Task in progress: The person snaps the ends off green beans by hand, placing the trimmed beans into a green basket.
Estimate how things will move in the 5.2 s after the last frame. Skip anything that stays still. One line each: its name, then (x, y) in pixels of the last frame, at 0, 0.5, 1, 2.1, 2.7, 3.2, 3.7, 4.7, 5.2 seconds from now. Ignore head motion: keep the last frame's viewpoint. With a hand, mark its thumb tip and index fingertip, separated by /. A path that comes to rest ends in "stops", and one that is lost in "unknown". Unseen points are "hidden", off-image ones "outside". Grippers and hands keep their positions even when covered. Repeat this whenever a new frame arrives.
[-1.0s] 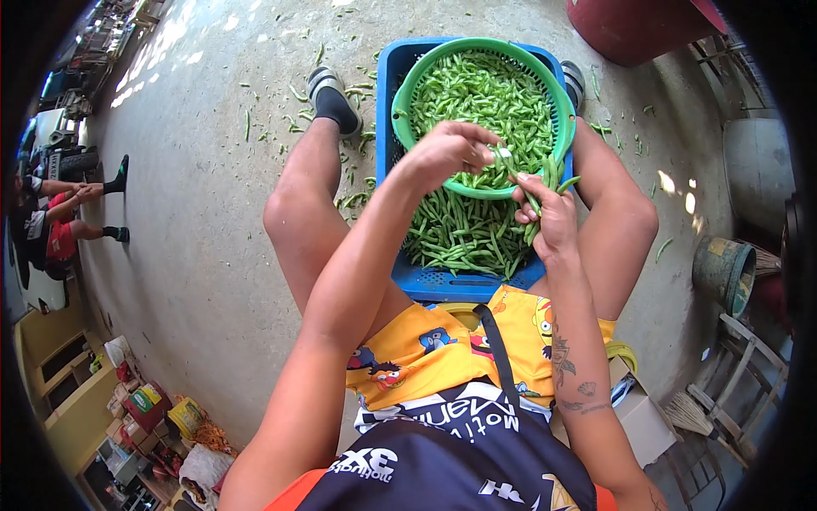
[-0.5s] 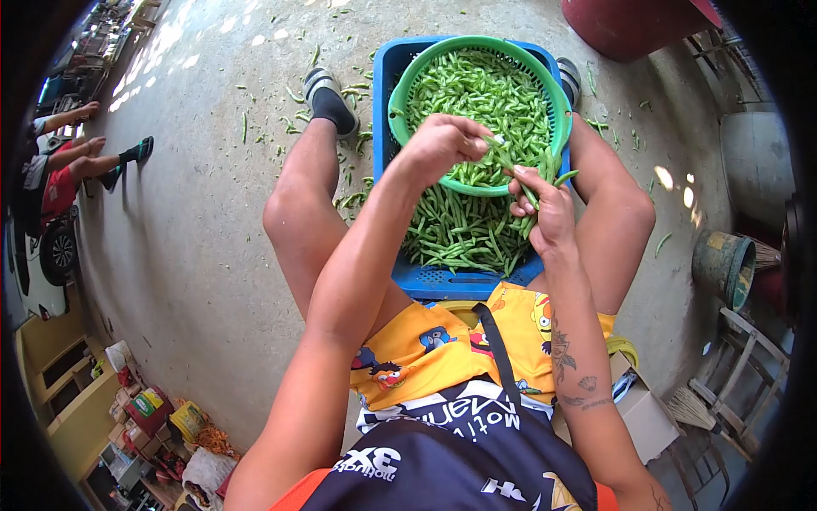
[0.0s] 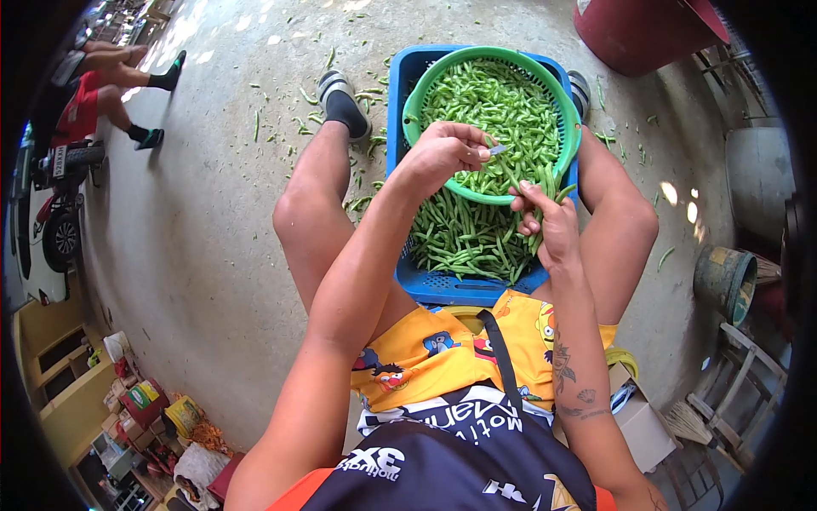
small metal blade: (495, 149) (420, 178) hidden (502, 139) (504, 143) (495, 152) (499, 154) (487, 140) (506, 149)
bunch of green beans: (541, 204) (473, 201) (491, 207) (554, 184) (544, 185) (541, 186) (549, 189) (540, 199) (547, 204)
left hand: (487, 154)/(492, 148) (405, 186)/(413, 173) (407, 195)/(411, 186) (503, 145)/(502, 139) (500, 153)/(505, 145) (491, 160)/(494, 147) (490, 160)/(496, 151) (479, 148)/(478, 144) (502, 158)/(502, 155)
right hand: (526, 184)/(516, 192) (446, 201)/(446, 208) (460, 212)/(462, 219) (537, 182)/(532, 188) (526, 186)/(525, 190) (523, 188)/(523, 193) (529, 193)/(529, 198) (533, 178)/(517, 171) (542, 177)/(533, 177)

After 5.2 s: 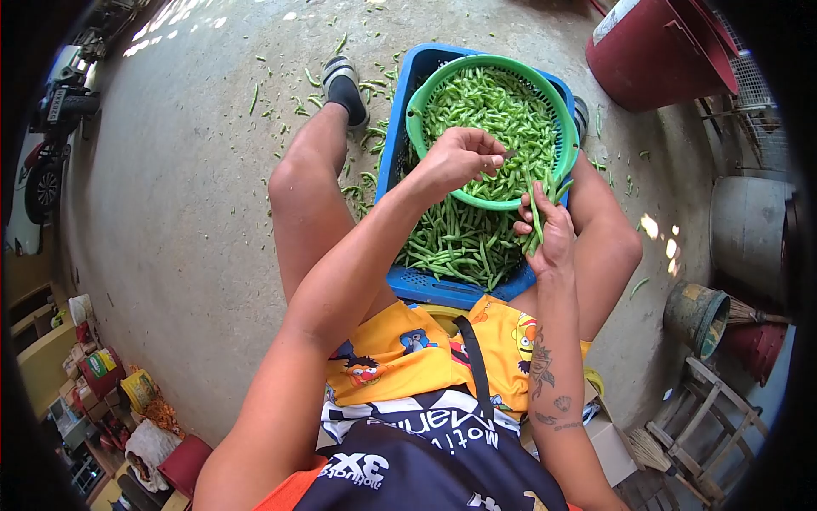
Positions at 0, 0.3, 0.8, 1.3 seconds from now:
small metal blade: (508, 153) (516, 168) (499, 151) (520, 175)
left hand: (503, 161)/(503, 158) (510, 173)/(513, 167) (490, 155)/(497, 148) (507, 177)/(519, 169)
right hand: (540, 185)/(530, 184) (531, 190)/(525, 190) (533, 201)/(530, 199) (529, 189)/(524, 188)

